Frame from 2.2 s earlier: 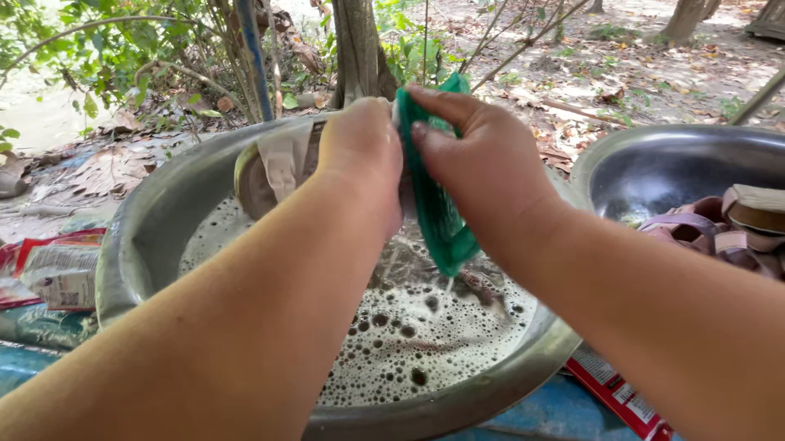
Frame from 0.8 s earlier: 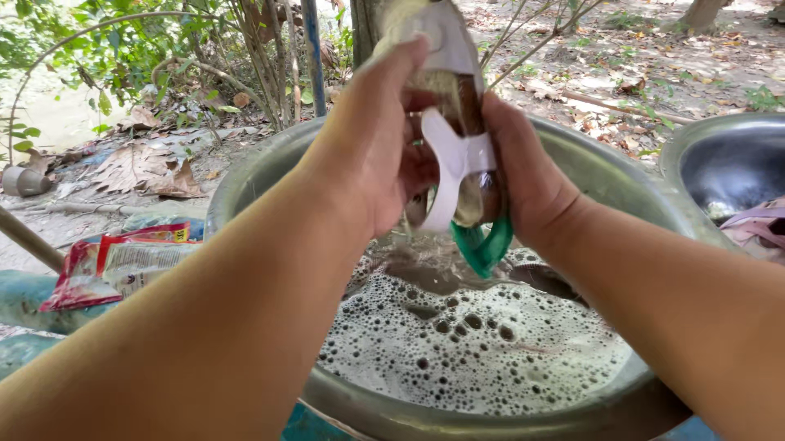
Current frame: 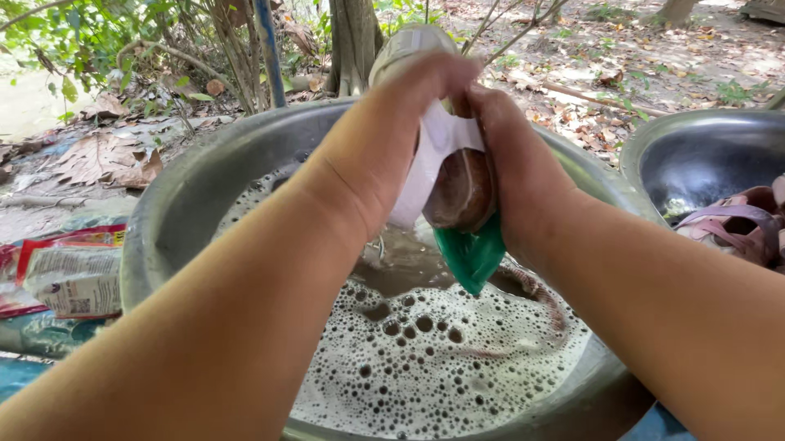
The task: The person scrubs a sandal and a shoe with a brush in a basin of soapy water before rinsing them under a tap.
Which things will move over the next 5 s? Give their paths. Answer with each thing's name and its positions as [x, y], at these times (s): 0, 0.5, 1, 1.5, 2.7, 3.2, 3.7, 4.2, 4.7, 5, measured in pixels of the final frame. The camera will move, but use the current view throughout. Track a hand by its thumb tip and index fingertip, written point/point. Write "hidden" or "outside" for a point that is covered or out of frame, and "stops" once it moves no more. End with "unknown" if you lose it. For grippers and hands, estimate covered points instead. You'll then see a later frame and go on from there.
green scrub brush: [471, 251] [488, 147] [471, 191] [467, 150] hidden [450, 106] [466, 120] [517, 206] stops
white-strapped sandal with brown sole: [444, 141] [415, 168] [394, 170] [386, 97] [447, 115] [393, 122] [292, 157] [395, 63] [678, 112] outside
left hand: [465, 61]/[477, 85] [390, 85]/[401, 92] [376, 153]/[387, 78] [402, 120]/[406, 104] [331, 36]/[431, 17] outside/[429, 64] [361, 8]/[413, 84] [490, 68]/[470, 139] [651, 16]/[663, 74] outside
right hand: [463, 92]/[425, 112] [495, 89]/[479, 34] [467, 116]/[423, 74] [468, 97]/[441, 52] [491, 79]/[434, 68] [459, 93]/[473, 12] [463, 102]/[463, 30] [536, 84]/[482, 105] [738, 65]/[640, 86] outside

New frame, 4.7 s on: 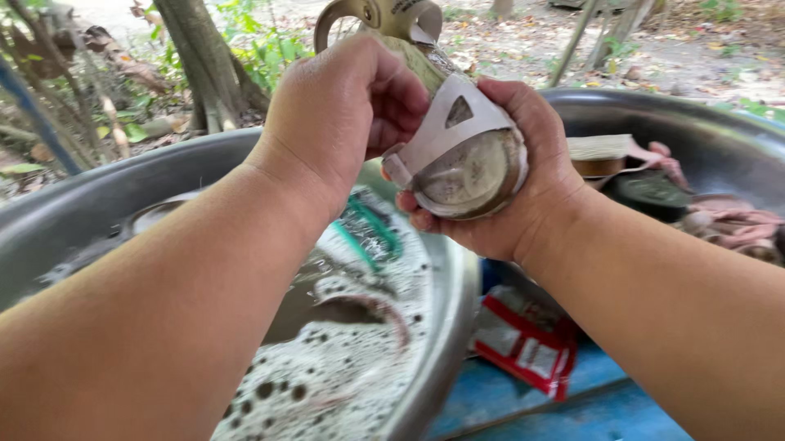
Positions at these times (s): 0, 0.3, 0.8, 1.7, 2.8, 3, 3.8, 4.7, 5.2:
green scrub brush: [365, 233] [365, 233] [365, 233] [365, 233] [317, 201] [264, 182] [242, 204] [282, 214] [234, 287]
white-strapped sandal with brown sole: [444, 123] [570, 85] [703, 87] [349, 152] [171, 238] [167, 260] [46, 217] [104, 185] [178, 198]
left hand: [387, 41]/[419, 91] [564, 64]/[567, 66] [596, 121]/[599, 128] [321, 107]/[314, 118] [262, 235]/[272, 227] [266, 239]/[262, 220] [176, 215]/[187, 212] [182, 206]/[203, 182] [87, 155]/[171, 158]
right hand: [476, 74]/[408, 104] [604, 51]/[555, 78] [756, 55]/[684, 89] [401, 78]/[380, 106] [337, 189]/[340, 146] [294, 144]/[288, 96] [288, 177]/[239, 128] [283, 147]/[282, 153] [227, 180]/[210, 187]

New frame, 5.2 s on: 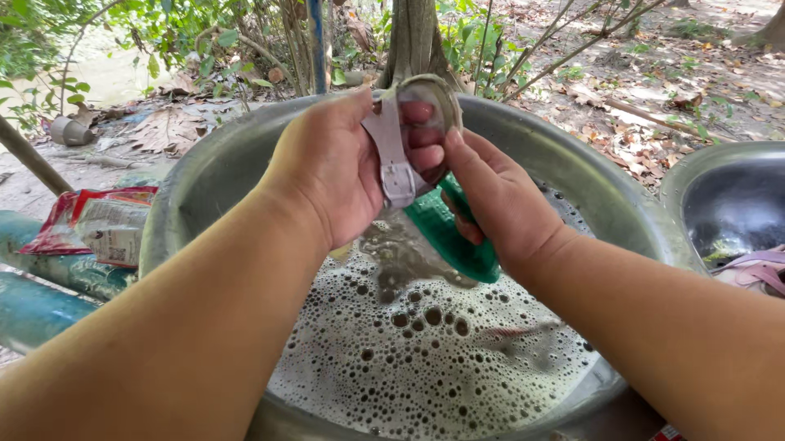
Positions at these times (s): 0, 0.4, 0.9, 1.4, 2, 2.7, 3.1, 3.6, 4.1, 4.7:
green scrub brush: [454, 233] [453, 144] [470, 164] [474, 154] [466, 153] [458, 124] [465, 129] [503, 126] [555, 230] hidden
white-strapped sandal with brown sole: [407, 141] [289, 171] [312, 170] [334, 176] [326, 177] [351, 195] [355, 203] [335, 172] [472, 55] outside
left hand: [366, 84]/[419, 104] [369, 100]/[420, 156] [458, 174]/[444, 202] [458, 218]/[442, 224] [455, 188]/[454, 185] [443, 245]/[448, 213] [445, 237]/[452, 198] [448, 223]/[450, 194] [593, 60]/[590, 77] outside
right hand: [455, 139]/[427, 140] [475, 124]/[468, 77] [460, 108]/[444, 82] [463, 107]/[446, 82] [456, 110]/[436, 79] [453, 106]/[418, 68] [471, 119]/[439, 74] [525, 120]/[508, 63] [546, 194]/[529, 172] outside

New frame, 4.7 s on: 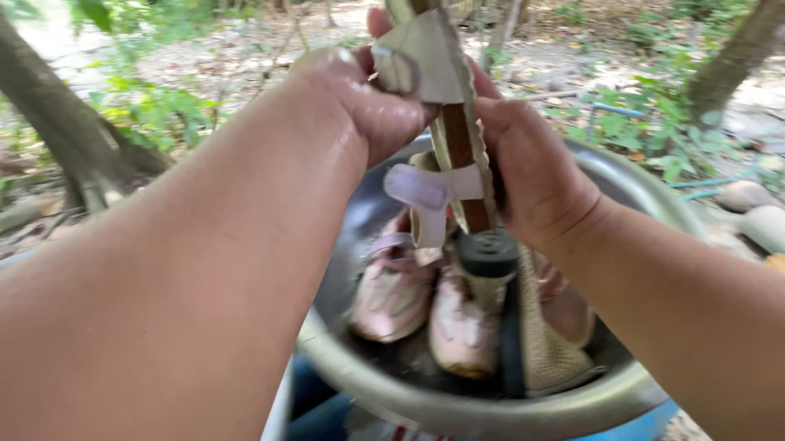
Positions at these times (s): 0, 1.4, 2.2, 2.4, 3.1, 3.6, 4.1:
green scrub brush: hidden [151, 399] [151, 399] [151, 399] [151, 399] [151, 399] [127, 371]
white-strapped sandal with brown sole: outside outside outside [5, 355] outside outside outside
left hand: [437, 52]/[451, 62] [157, 389]/[110, 371] [127, 363]/[105, 333] [96, 329]/[82, 339] [12, 248]/[52, 247] outside outside
right hand: [477, 98]/[437, 53] [181, 332]/[201, 285] [248, 281]/[255, 274] [207, 253]/[217, 251] [150, 161]/[82, 226] [173, 319]/[216, 242] [218, 312]/[198, 262]

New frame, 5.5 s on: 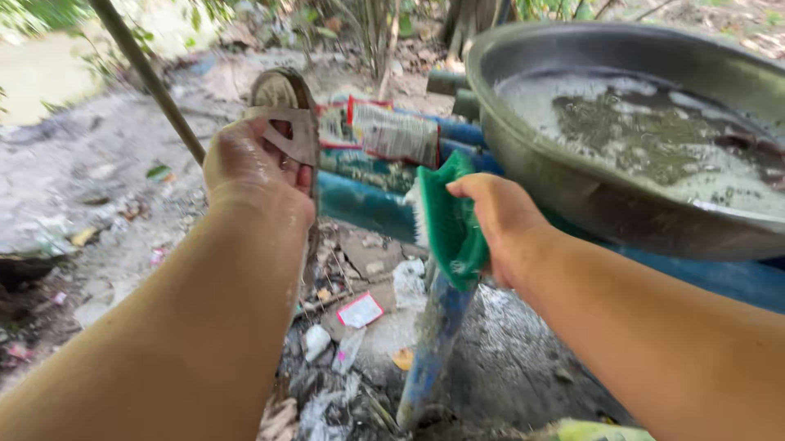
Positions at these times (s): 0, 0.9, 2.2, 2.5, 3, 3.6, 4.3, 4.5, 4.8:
green scrub brush: [449, 220] [472, 246] outside outside outside outside outside outside outside
white-strapped sandal with brown sole: [290, 135] [383, 190] [655, 130] [669, 213] [647, 215] [649, 198] [630, 153] [652, 117] [683, 126]
left hand: [259, 115]/[267, 112] [360, 167]/[366, 162] outside [686, 79]/[660, 92] [649, 141]/[617, 116] [657, 136]/[636, 95] [646, 78]/[613, 70] [639, 70]/[620, 64] [677, 55]/[705, 74]
right hand: [454, 184]/[448, 190] [470, 215]/[466, 187] outside outside outside outside [749, 114]/[778, 45] outside outside/[765, 69]

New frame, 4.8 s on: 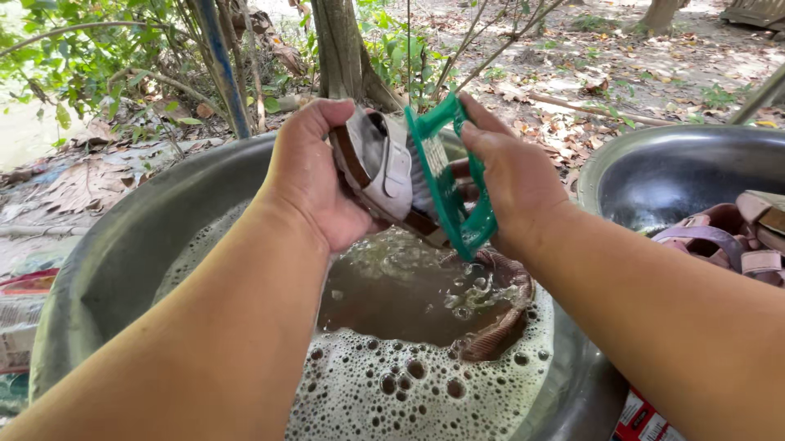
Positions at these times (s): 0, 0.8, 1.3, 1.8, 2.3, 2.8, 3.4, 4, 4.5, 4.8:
green scrub brush: [449, 175] [440, 167] [447, 170] [444, 161] [479, 130] [456, 172] [452, 179] [474, 160] [464, 137] [465, 178]
white-strapped sandal with brown sole: [390, 172] [409, 199] [429, 211] [447, 231] [352, 136] [381, 182] [393, 165] [389, 188] [354, 133] [320, 110]
left hand: [347, 104]/[392, 116] [389, 139]/[407, 142] [392, 146]/[395, 148] [398, 153]/[403, 154] [271, 171]/[297, 157] [357, 187]/[361, 155] [373, 135]/[392, 147] [370, 148]/[370, 152] [394, 151]/[405, 136] [383, 148]/[392, 144]
right hand: [469, 125]/[459, 98] [452, 114]/[435, 95] [461, 110]/[441, 96] [474, 108]/[465, 87] [506, 106]/[458, 112] [474, 133]/[443, 146] [468, 151]/[439, 150] [483, 118]/[485, 96] [464, 97]/[453, 53] [457, 141]/[441, 94]

